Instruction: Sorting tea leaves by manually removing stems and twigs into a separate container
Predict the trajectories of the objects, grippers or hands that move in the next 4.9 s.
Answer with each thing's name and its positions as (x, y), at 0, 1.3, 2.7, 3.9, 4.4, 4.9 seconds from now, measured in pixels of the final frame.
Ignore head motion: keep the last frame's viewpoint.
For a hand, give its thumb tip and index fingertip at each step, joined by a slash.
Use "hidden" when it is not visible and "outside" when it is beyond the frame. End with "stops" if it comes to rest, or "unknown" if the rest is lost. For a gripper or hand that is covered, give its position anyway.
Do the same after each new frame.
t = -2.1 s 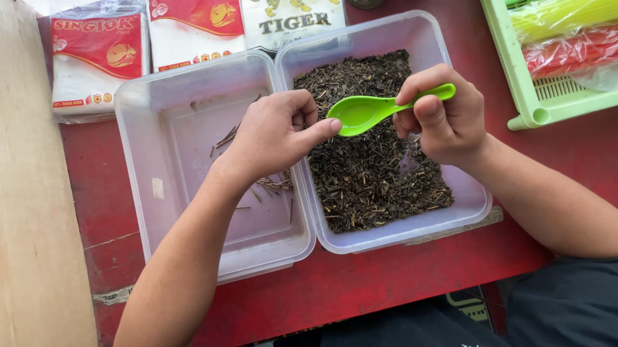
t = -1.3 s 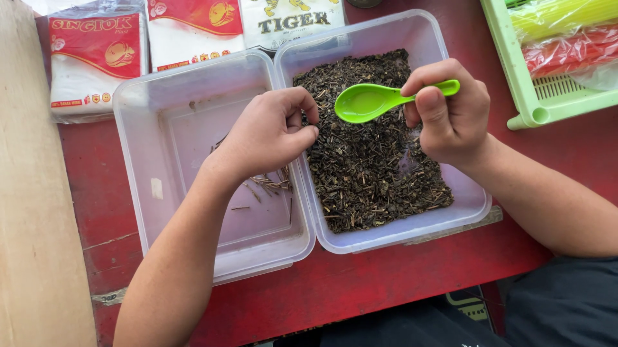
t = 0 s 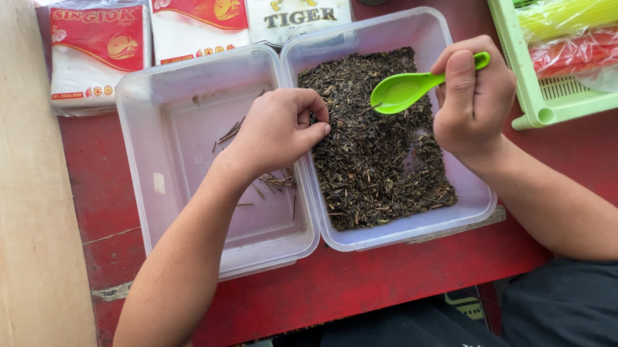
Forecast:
green plastic spoon: (412, 87) (394, 102) (386, 92) (386, 87) (393, 81) (392, 82)
left hand: (323, 128)/(320, 129) (345, 121)/(315, 136) (267, 141)/(262, 153) (306, 106)/(310, 101) (315, 105)/(306, 106) (324, 115)/(326, 114)
right hand: (462, 52)/(439, 73) (448, 61)/(426, 77) (426, 85)/(417, 83) (424, 80)/(417, 79) (436, 71)/(426, 72) (433, 70)/(422, 69)

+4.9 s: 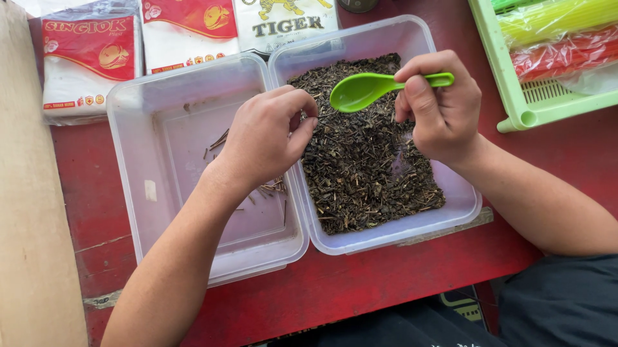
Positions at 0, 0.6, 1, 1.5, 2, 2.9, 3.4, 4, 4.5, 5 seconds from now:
left hand: (310, 121)/(312, 121) (310, 125)/(311, 125) (300, 128)/(292, 134) (248, 170)/(242, 173) (317, 137)/(314, 126) (319, 127)/(305, 134) (308, 120)/(315, 126) (306, 122)/(314, 119) (304, 123)/(311, 120) (305, 123)/(314, 116)
right hand: (412, 77)/(403, 76) (408, 92)/(400, 91) (410, 91)/(401, 89) (409, 87)/(400, 86) (405, 87)/(396, 87) (410, 84)/(403, 83) (411, 84)/(403, 84) (409, 82)/(400, 82) (392, 89)/(387, 83) (385, 88)/(384, 83)

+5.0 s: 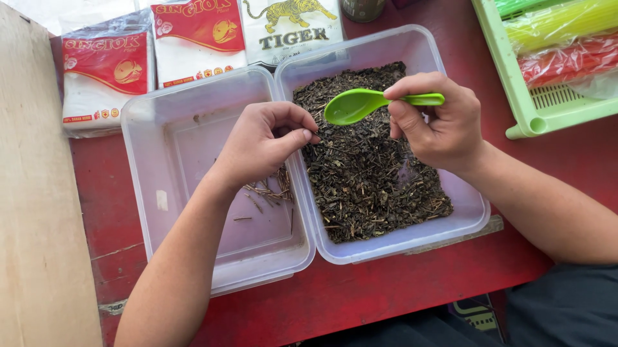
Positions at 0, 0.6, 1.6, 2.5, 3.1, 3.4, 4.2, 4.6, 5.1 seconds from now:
green plastic spoon: (367, 102) (362, 115) (389, 109) (383, 123) (379, 159) (384, 145) (399, 125) (397, 135) (397, 141)
left hand: (311, 135)/(320, 127) (314, 133)/(319, 128) (313, 128)/(313, 134) (266, 163)/(255, 170) (322, 137)/(303, 147) (324, 137)/(303, 148) (324, 144)/(306, 148) (323, 144)/(310, 148) (324, 143)/(304, 150)
right hand: (390, 100)/(389, 95) (378, 111)/(380, 107) (432, 96)/(413, 106) (426, 108)/(407, 117) (401, 112)/(388, 140) (420, 94)/(399, 125) (425, 116)/(418, 129) (401, 153)/(405, 143) (412, 149)/(413, 149)

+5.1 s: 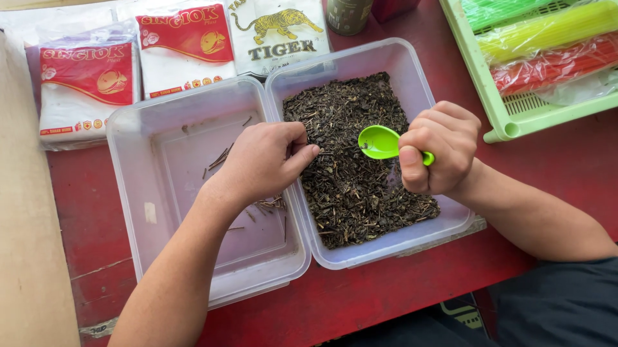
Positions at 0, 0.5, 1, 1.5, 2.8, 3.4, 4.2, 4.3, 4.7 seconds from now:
green plastic spoon: (388, 145) (388, 143) (381, 146) (364, 146) (355, 127) (351, 141) (356, 138) (355, 137) (359, 120)
left hand: (316, 148)/(296, 156) (316, 149)/(295, 157) (317, 150)/(296, 157) (323, 149)/(306, 160) (309, 142)/(308, 151) (304, 143)/(304, 154) (301, 139)/(298, 159) (302, 140)/(299, 156) (305, 151)/(303, 155)
right hand: (403, 152)/(403, 152) (407, 126)/(405, 142) (407, 126)/(401, 145) (405, 144)/(389, 147) (390, 139)/(378, 134) (378, 150)/(367, 146) (380, 129)/(373, 134) (383, 129)/(375, 135) (402, 116)/(383, 118)

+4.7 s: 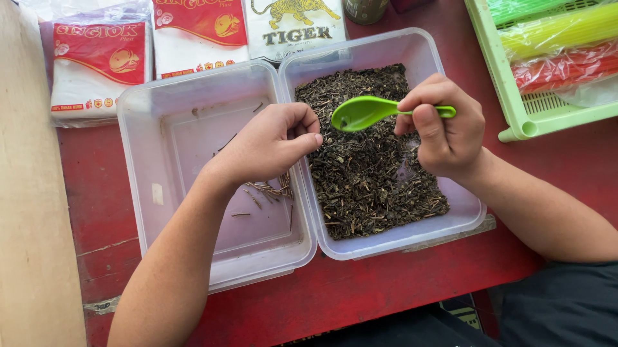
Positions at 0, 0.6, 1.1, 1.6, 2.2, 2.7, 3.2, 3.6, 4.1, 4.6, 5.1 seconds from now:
left hand: (318, 141)/(315, 145) (319, 142)/(317, 143) (318, 142)/(318, 143) (317, 127)/(315, 141) (262, 160)/(260, 170) (307, 154)/(307, 140) (314, 154)/(310, 146) (315, 151)/(310, 151) (322, 147)/(323, 150) (327, 144)/(338, 132) (330, 155)/(343, 144)
right hand: (421, 107)/(400, 110) (412, 107)/(401, 109) (396, 127)/(381, 115) (407, 126)/(386, 111) (418, 128)/(395, 116) (415, 130)/(398, 118) (412, 128)/(394, 118) (411, 127)/(394, 117) (413, 132)/(394, 121) (415, 130)/(397, 119) (417, 123)/(402, 113)

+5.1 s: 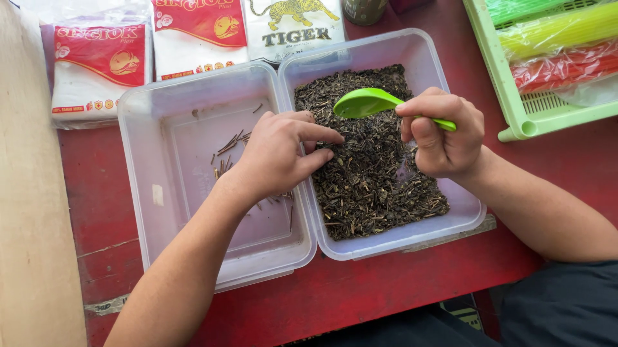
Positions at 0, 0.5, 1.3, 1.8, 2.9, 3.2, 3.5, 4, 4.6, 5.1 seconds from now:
green plastic spoon: (380, 101) (381, 97) (376, 92) (376, 100) (380, 104) (381, 128) (386, 115) (382, 112) (374, 114) (370, 114)
left hand: (328, 153)/(341, 142) (333, 142)/(338, 138) (320, 141)/(329, 132) (326, 146)/(329, 138) (328, 124)/(320, 137) (326, 124)/(320, 142) (325, 131)/(328, 135) (325, 134)/(326, 130) (330, 132)/(326, 137) (326, 128)/(324, 133)
right hand: (414, 120)/(400, 110) (416, 118)/(401, 108) (406, 111)/(391, 100) (409, 123)/(393, 111) (418, 127)/(395, 112) (417, 127)/(397, 123) (426, 89)/(405, 99) (413, 93)/(406, 96) (414, 89)/(391, 99) (404, 102)/(393, 112)

